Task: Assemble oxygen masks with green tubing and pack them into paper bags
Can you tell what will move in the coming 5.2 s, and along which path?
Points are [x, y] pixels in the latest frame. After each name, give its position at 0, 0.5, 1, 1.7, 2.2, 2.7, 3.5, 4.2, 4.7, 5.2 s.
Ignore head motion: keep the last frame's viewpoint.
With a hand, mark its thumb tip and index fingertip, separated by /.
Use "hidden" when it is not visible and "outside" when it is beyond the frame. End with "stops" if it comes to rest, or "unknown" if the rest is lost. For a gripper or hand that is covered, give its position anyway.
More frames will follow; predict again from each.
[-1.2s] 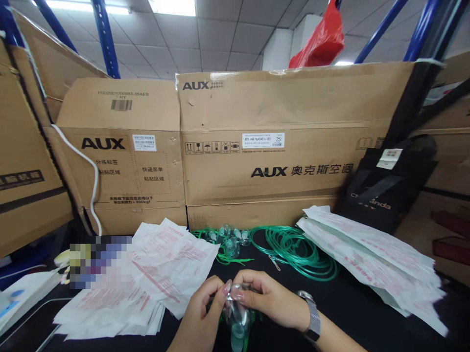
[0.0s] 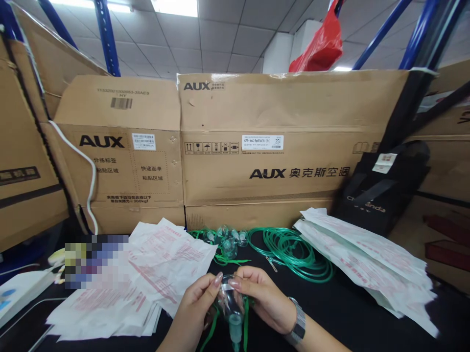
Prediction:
clear oxygen mask with green tubing: [231, 306] [238, 305] [237, 309] [235, 316] [237, 315] [236, 314] [238, 303] [232, 316] [232, 313] [232, 308]
left hand: [222, 276]/[221, 294] [231, 283]/[226, 300] [230, 289]/[227, 303] [233, 291]/[232, 307] [233, 292]/[231, 310] [234, 290]/[237, 308] [226, 280]/[230, 293] [226, 286]/[222, 305] [222, 278]/[226, 293] [228, 283]/[226, 300]
right hand: [234, 279]/[239, 290] [237, 281]/[242, 287] [237, 268]/[238, 287] [232, 280]/[237, 299] [236, 270]/[236, 299] [236, 270]/[238, 299] [240, 263]/[241, 288] [234, 292]/[236, 299] [235, 288]/[237, 298] [238, 263]/[234, 287]

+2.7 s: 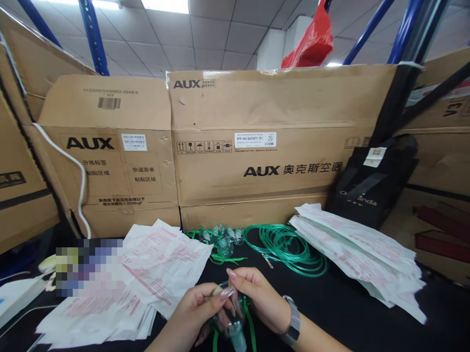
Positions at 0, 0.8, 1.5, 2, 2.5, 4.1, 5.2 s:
clear oxygen mask with green tubing: [231, 312] [232, 302] [226, 315] [226, 312] [226, 306] [235, 285] [137, 190]
left hand: [228, 289]/[231, 306] [220, 279]/[224, 291] [220, 285]/[217, 304] [216, 277]/[221, 292] [222, 282]/[221, 299] [220, 279]/[234, 294] [136, 221]/[140, 211]
right hand: [230, 269]/[233, 298] [234, 261]/[236, 286] [228, 290]/[230, 298] [228, 286]/[231, 296] [232, 262]/[229, 286] [240, 251]/[244, 272] unknown

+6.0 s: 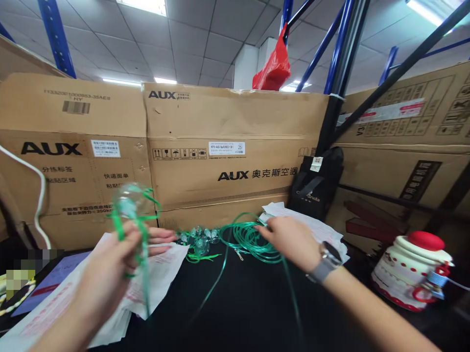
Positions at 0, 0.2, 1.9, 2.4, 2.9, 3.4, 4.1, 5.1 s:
clear oxygen mask with green tubing: [131, 207] [169, 217] [149, 239] [175, 254] [175, 254] [175, 264] [195, 271] [201, 256]
left hand: [141, 224]/[148, 225] [196, 232]/[198, 227] [166, 243]/[157, 251] [184, 280]/[184, 273] [204, 296]/[207, 272] [165, 249]/[168, 255] [221, 346]/[221, 330] [190, 217]/[193, 226]
right hand: [257, 226]/[271, 238] [219, 243]/[233, 263] [236, 231]/[228, 214] [242, 238]/[227, 227] [229, 242]/[219, 247] [216, 258]/[212, 265] [251, 223]/[245, 227] [204, 214]/[200, 220]

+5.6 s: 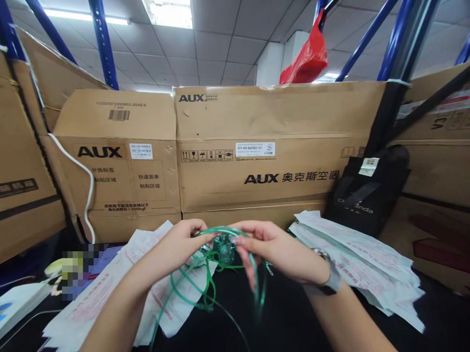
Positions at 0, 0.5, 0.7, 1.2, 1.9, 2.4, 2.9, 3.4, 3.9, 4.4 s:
clear oxygen mask with green tubing: [213, 264] [208, 250] [208, 252] [211, 252] [213, 258] [206, 277] [208, 284] [222, 251] [213, 238] [220, 257]
left hand: [214, 234]/[210, 243] [183, 196]/[188, 211] [192, 200]/[201, 203] [174, 192]/[180, 196] [216, 230]/[222, 235] [187, 284]/[192, 278] [185, 291]/[185, 293] [199, 249]/[195, 261] [197, 238]/[195, 251] [210, 263]/[207, 277]
right hand: [233, 239]/[220, 232] [258, 207]/[253, 214] [261, 200]/[253, 206] [275, 194]/[266, 190] [273, 197]/[260, 190] unknown

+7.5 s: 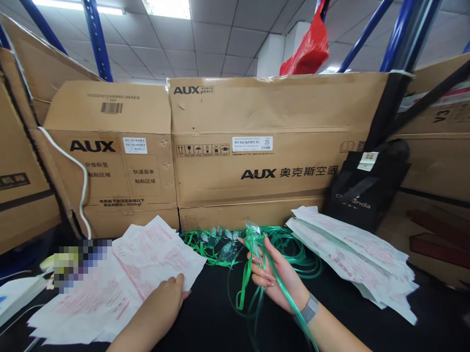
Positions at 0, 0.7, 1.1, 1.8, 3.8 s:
clear oxygen mask with green tubing: [254, 262] [241, 272] [227, 282] [230, 274] [226, 298]
white paper bag with red print: [159, 260] [184, 274] [172, 279] [169, 274] [158, 295]
left hand: [184, 287]/[184, 289] [217, 292]/[213, 306] [207, 279]/[205, 293] [209, 287]/[216, 280] [216, 291]/[227, 262]
right hand: [263, 237]/[247, 240] [247, 253]/[240, 282] [229, 294]/[234, 300] [233, 295]/[233, 268] [222, 329]/[215, 328]

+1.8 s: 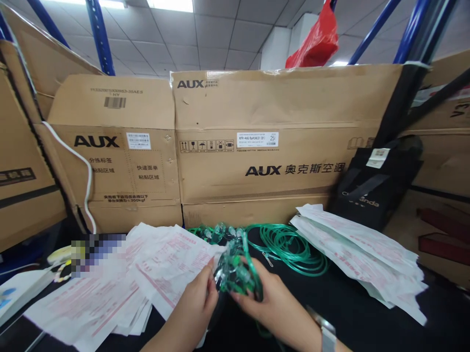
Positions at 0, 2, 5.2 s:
clear oxygen mask with green tubing: [235, 271] [231, 294] [257, 308]
white paper bag with red print: [175, 270] [166, 289] [218, 241]
left hand: [214, 283]/[220, 276] [222, 287]/[233, 259] [230, 301]/[244, 277]
right hand: [239, 291]/[238, 265] [228, 325]/[219, 323] [238, 260]/[246, 285]

